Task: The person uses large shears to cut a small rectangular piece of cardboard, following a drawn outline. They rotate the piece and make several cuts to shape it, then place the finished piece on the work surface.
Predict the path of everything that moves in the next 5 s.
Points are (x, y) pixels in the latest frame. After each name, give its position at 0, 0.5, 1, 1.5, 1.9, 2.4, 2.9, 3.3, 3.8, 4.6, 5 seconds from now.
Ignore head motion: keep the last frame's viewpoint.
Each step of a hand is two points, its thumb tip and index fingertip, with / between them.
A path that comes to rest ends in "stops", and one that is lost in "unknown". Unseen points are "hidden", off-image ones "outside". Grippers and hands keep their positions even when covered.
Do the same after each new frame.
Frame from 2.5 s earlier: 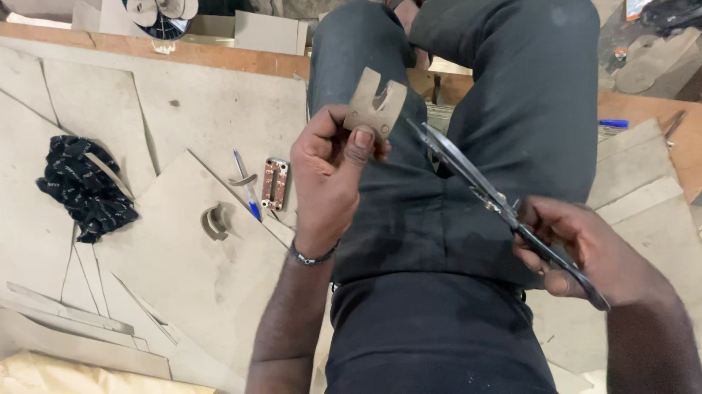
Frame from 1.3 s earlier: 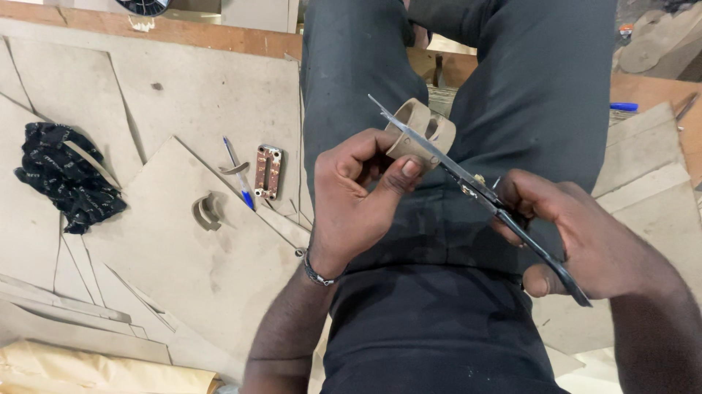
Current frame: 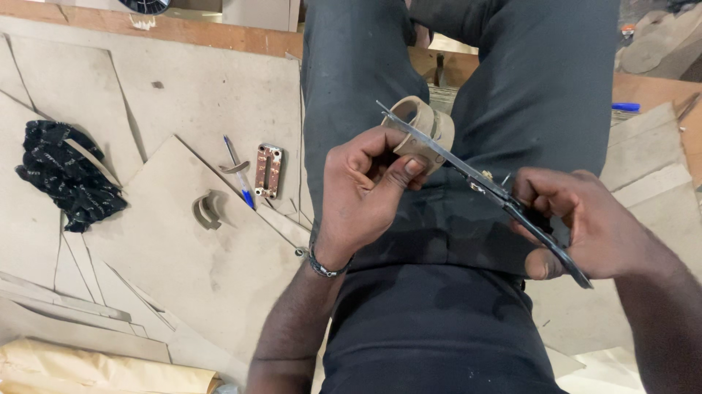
large black-handled shears: (485, 188) (497, 192) (502, 198) (471, 197) (471, 195) (460, 201) (456, 188) (449, 196) (446, 184) (456, 186) (459, 188)
slotted curved cardboard piece: (420, 134) (408, 125) (390, 114) (418, 124) (414, 131) (385, 105) (407, 116) (372, 104) (382, 107) (391, 104) (393, 105)
left hand: (421, 158)/(421, 156) (403, 151)/(400, 131) (391, 141)/(390, 134) (413, 149)/(416, 152) (412, 143)/(415, 154) (386, 127)/(389, 119) (415, 140)/(404, 142) (376, 126)/(372, 129) (401, 137)/(386, 148) (404, 136)/(400, 140) (405, 140)/(402, 145)
right hand: (525, 272)/(534, 226) (557, 280)/(532, 222) (549, 285)/(525, 230) (506, 291)/(483, 233) (501, 296)/(489, 235) (479, 293)/(480, 236) (481, 287)/(466, 224) (479, 294)/(462, 229) (467, 283)/(457, 222) (465, 285)/(484, 230) (467, 281)/(488, 232)

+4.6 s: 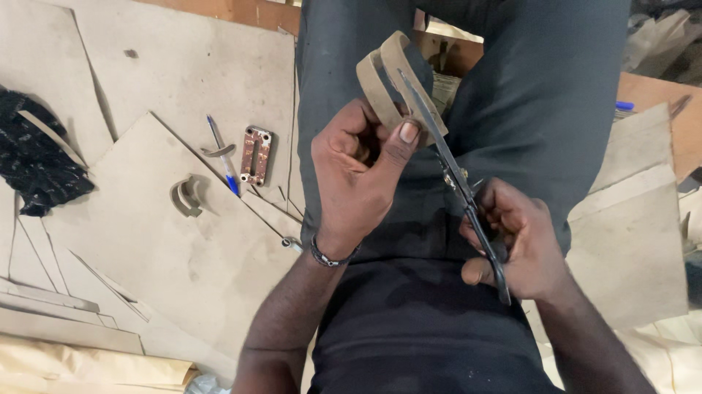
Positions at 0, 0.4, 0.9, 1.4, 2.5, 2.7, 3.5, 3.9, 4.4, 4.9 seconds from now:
large black-handled shears: (457, 180) (459, 181) (458, 181) (459, 177) (543, 68) (537, 76) (623, 103) (500, 99) (574, 97) (500, 167)
slotted curved cardboard piece: (399, 90) (402, 91) (403, 94) (405, 92) (445, 135) (461, 142) (403, 129) (414, 157) (438, 150) (414, 118)
left hand: (412, 125)/(406, 129) (413, 129)/(408, 135) (414, 130)/(412, 130) (418, 135)/(416, 137) (448, 159)/(448, 136) (456, 167)/(459, 147) (417, 163)/(408, 136) (427, 193)/(404, 174) (453, 167)/(446, 137) (427, 142)/(423, 138)
right hand: (465, 280)/(482, 225) (465, 276)/(486, 227) (462, 266)/(484, 228) (466, 270)/(487, 224) (471, 168)/(502, 138) (479, 171)/(498, 142) (533, 159)/(575, 135) (447, 167)/(484, 141) (463, 169)/(500, 153) (522, 245)/(498, 198)

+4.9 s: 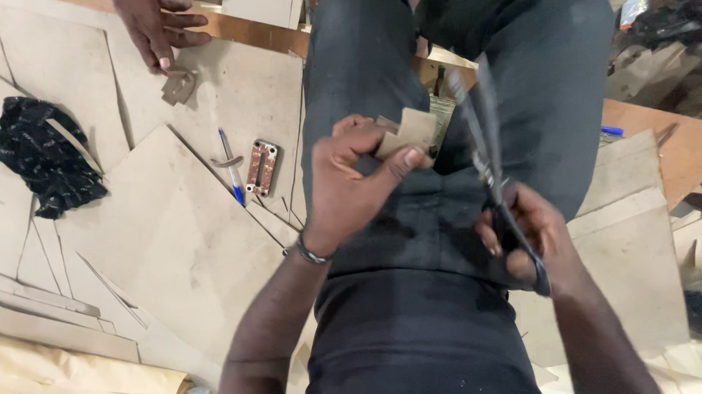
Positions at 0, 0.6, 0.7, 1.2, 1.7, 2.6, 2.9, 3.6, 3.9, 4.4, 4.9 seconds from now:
large black-handled shears: (493, 184) (464, 201) (462, 199) (467, 198) (467, 199) (467, 200) (467, 201) (516, 199) (517, 121) (504, 120) (578, 105)
slotted curved cardboard piece: (409, 135) (415, 144) (415, 146) (421, 149) (423, 148) (422, 151) (421, 152) (393, 145) (438, 206) (438, 197) (479, 136)
left hand: (420, 157)/(417, 154) (419, 167)/(409, 167) (420, 168)/(413, 172) (430, 168)/(420, 170) (429, 171)/(420, 172) (430, 171)/(419, 180) (429, 174)/(423, 177) (405, 179)/(390, 138) (440, 241)/(450, 196) (438, 232)/(451, 190) (448, 166)/(461, 140)
right hand: (511, 259)/(491, 214) (495, 289)/(506, 241) (494, 288)/(509, 241) (502, 287)/(506, 239) (509, 287)/(512, 242) (497, 293)/(514, 245) (495, 291)/(515, 244) (534, 279)/(534, 235) (481, 212)/(497, 178) (462, 203)/(481, 176) (493, 167)/(508, 159)

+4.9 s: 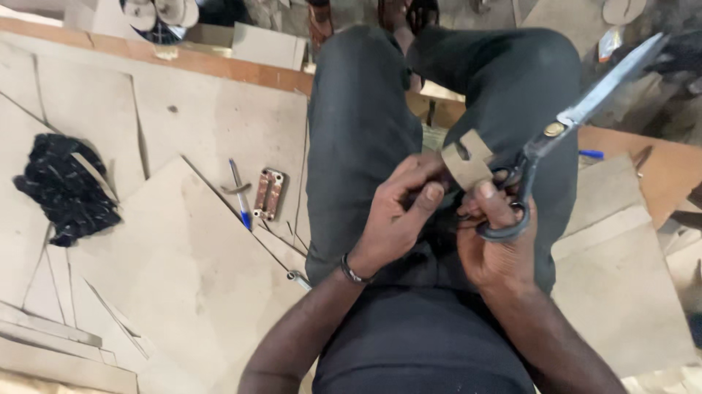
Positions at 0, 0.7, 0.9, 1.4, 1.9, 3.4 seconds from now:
large black-handled shears: (554, 130) (533, 137) (523, 197) (473, 243) (471, 233) (457, 232)
slotted curved cardboard piece: (468, 160) (449, 165) (401, 134) (405, 141) (409, 143) (408, 153)
left hand: (440, 186)/(452, 163) (430, 188)/(457, 160) (384, 170)/(410, 133) (384, 180)/(419, 135) (391, 182)/(429, 135) (404, 195)/(421, 121)
right hand: (483, 187)/(497, 180) (472, 210)/(486, 198) (535, 253)/(508, 239) (530, 327)/(506, 274) (515, 317)/(501, 264) (508, 319)/(481, 270)

